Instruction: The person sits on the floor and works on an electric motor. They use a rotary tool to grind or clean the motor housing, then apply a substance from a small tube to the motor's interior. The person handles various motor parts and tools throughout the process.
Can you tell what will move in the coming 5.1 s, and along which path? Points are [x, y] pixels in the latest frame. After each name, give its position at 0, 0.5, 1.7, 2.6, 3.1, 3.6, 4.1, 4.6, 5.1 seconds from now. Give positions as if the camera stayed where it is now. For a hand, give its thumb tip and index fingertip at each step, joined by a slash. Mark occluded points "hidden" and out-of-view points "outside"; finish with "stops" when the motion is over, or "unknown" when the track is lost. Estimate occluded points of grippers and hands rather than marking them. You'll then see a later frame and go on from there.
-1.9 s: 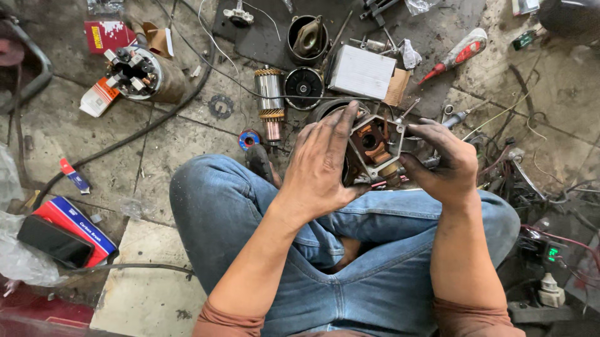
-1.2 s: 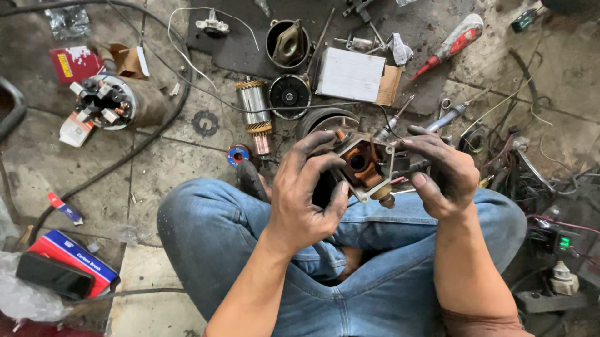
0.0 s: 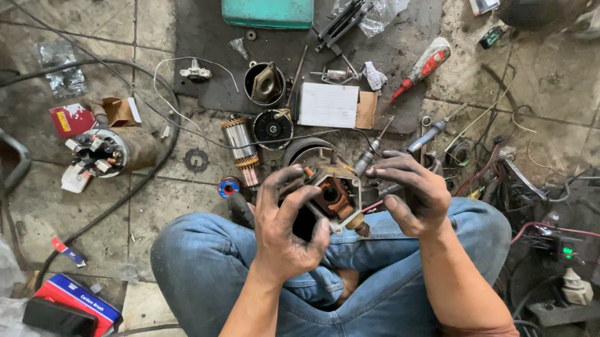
metal starter motor housing: [321, 198] [315, 204] [287, 171] [292, 178] [289, 181] [298, 179] stops
left hand: [324, 220]/[314, 190] [354, 230]/[292, 171] [304, 235]/[291, 162] [338, 239]/[295, 190] [335, 233]/[291, 187] [336, 242]/[271, 195] [312, 217]/[279, 172] [271, 186]/[260, 172] [143, 97]/[73, 66]
right hand: [386, 196]/[381, 172] [367, 196]/[368, 166] [383, 202]/[381, 173] [352, 233]/[357, 200] [350, 230]/[350, 196] [367, 203]/[359, 158] [368, 177]/[360, 151] [382, 187]/[375, 162] [379, 187]/[377, 165]

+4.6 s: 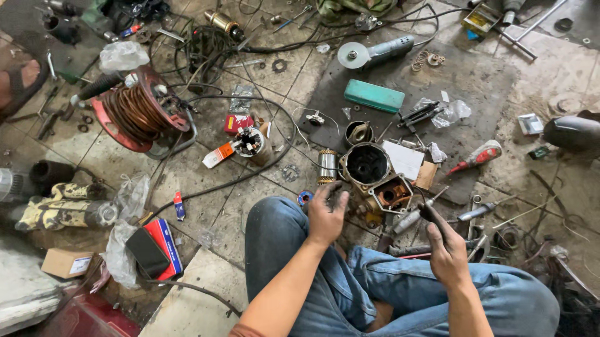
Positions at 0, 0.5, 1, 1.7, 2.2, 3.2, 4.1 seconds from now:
metal starter motor housing: [377, 177] [377, 177] [377, 177] [376, 180] [375, 182] [374, 187] [376, 201]
left hand: [346, 193]/[339, 184] [310, 105]/[287, 84] [378, 239]/[372, 199] [384, 243]/[380, 214] [385, 249]/[380, 219] [344, 178]/[333, 173] [359, 174]/[350, 167]
right hand: [430, 226]/[428, 207] [427, 230]/[429, 214] [427, 234]/[432, 217] [419, 241]/[423, 225] [419, 244]/[425, 229] [426, 228]/[424, 212] [421, 256]/[418, 232]

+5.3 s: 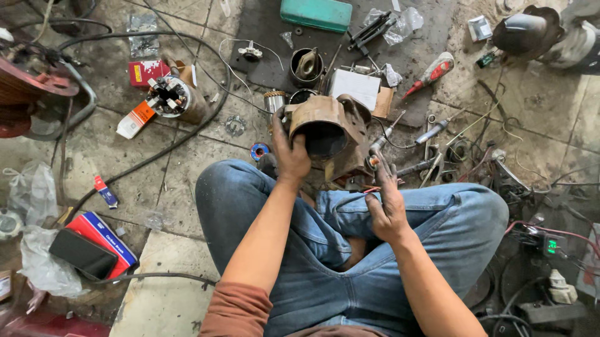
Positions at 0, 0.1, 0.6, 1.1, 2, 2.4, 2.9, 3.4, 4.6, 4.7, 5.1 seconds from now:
metal starter motor housing: [332, 137] [329, 135] [335, 145] stops
small white glue bottle: hidden hidden hidden hidden hidden outside [273, 23] hidden [433, 258] [409, 237] [433, 227]
white glue bottle cap: hidden hidden hidden hidden hidden hidden [235, 8] [373, 178] [382, 169] [373, 161] [317, 168]
left hand: [301, 132]/[284, 107] [297, 132]/[283, 106] [316, 137]/[297, 106] [318, 141]/[299, 110] [233, 22]/[223, 10] outside [240, 15]/outside [374, 185]/[375, 152] [391, 185]/[394, 175] [383, 179]/[383, 172] [329, 175]/[332, 157]
right hand: [372, 195]/[377, 159] [365, 193]/[374, 156] [371, 200]/[376, 160] [360, 203]/[379, 161] [405, 196]/[422, 165] [410, 193]/[427, 166] [425, 179]/[445, 153] [429, 224]/[464, 186] [386, 204]/[378, 180] [377, 204]/[372, 182] [401, 205]/[396, 181]

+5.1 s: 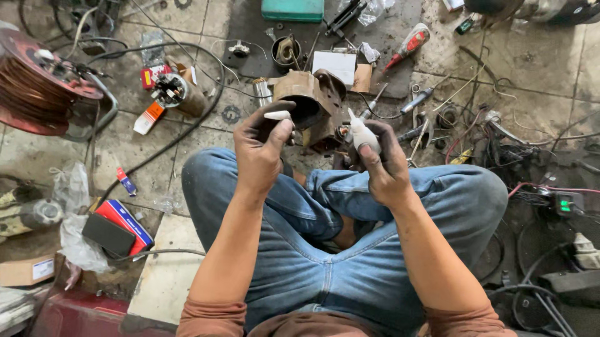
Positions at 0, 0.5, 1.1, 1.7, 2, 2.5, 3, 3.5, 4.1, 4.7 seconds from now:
small white glue bottle: [363, 136] [374, 184] [359, 175] [351, 170] [349, 170] stops
left hand: [288, 121]/[289, 104] [268, 143]/[275, 145] [326, 171]/[325, 177] [327, 172]/[325, 180] [327, 173]/[327, 179] stops
right hand: [364, 148]/[362, 131] [372, 191]/[377, 181] [357, 183]/[363, 172] [347, 178]/[354, 165] stops

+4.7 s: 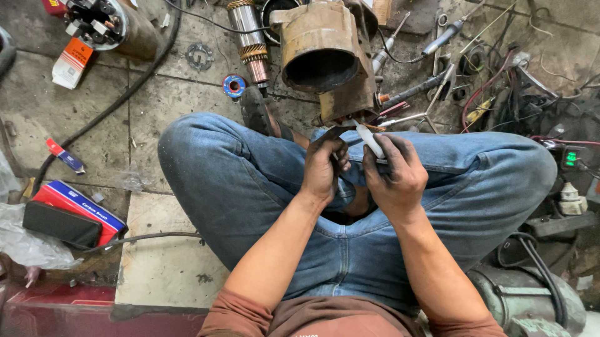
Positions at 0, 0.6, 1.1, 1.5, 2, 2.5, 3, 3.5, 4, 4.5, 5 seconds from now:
small white glue bottle: [369, 140] [370, 141] [390, 151] [382, 161] [373, 171] [369, 173] [371, 158] [304, 127] [143, 134] [148, 131] hidden
white glue bottle cap: hidden hidden hidden [314, 158] [341, 175] [348, 170] [310, 152] [263, 131] hidden hidden hidden
left hand: [337, 140]/[341, 144] [338, 141]/[339, 146] [324, 150]/[329, 138] [317, 167]/[308, 140] [343, 183]/[342, 169] [351, 169]/[338, 170] [362, 149]/[340, 162] [269, 127]/[257, 131] [130, 119]/[115, 127] [147, 121]/[127, 129] [186, 62]/[177, 53]
right hand: [367, 148]/[379, 134] [366, 148]/[378, 133] [387, 158]/[397, 144] [382, 170]/[383, 154] [379, 182]/[382, 162] [370, 186]/[375, 165] [369, 167]/[367, 147] [382, 165]/[386, 128] [407, 143]/[402, 130] [408, 138]/[402, 125] [394, 115]/[394, 96]

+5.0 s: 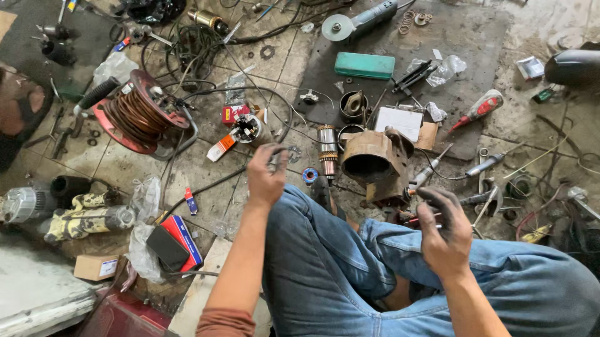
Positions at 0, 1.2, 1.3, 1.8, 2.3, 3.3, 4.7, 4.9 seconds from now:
metal starter motor housing: [375, 163] [375, 165] [375, 164] [376, 164] [372, 162] [376, 164] [367, 158] [365, 154]
left hand: [286, 153]/[282, 149] [357, 158]/[347, 129] [356, 157]/[346, 128] [356, 158]/[347, 129] [354, 158]/[347, 130] [362, 159]/[343, 124] [325, 145]/[314, 152] [353, 170]/[315, 137]
right hand: [424, 208]/[425, 194] [431, 195]/[399, 193] [430, 196]/[402, 192] [416, 204]/[399, 202] [415, 205]/[399, 206] [432, 198]/[412, 200] [435, 153]/[414, 148] [441, 164]/[433, 148]

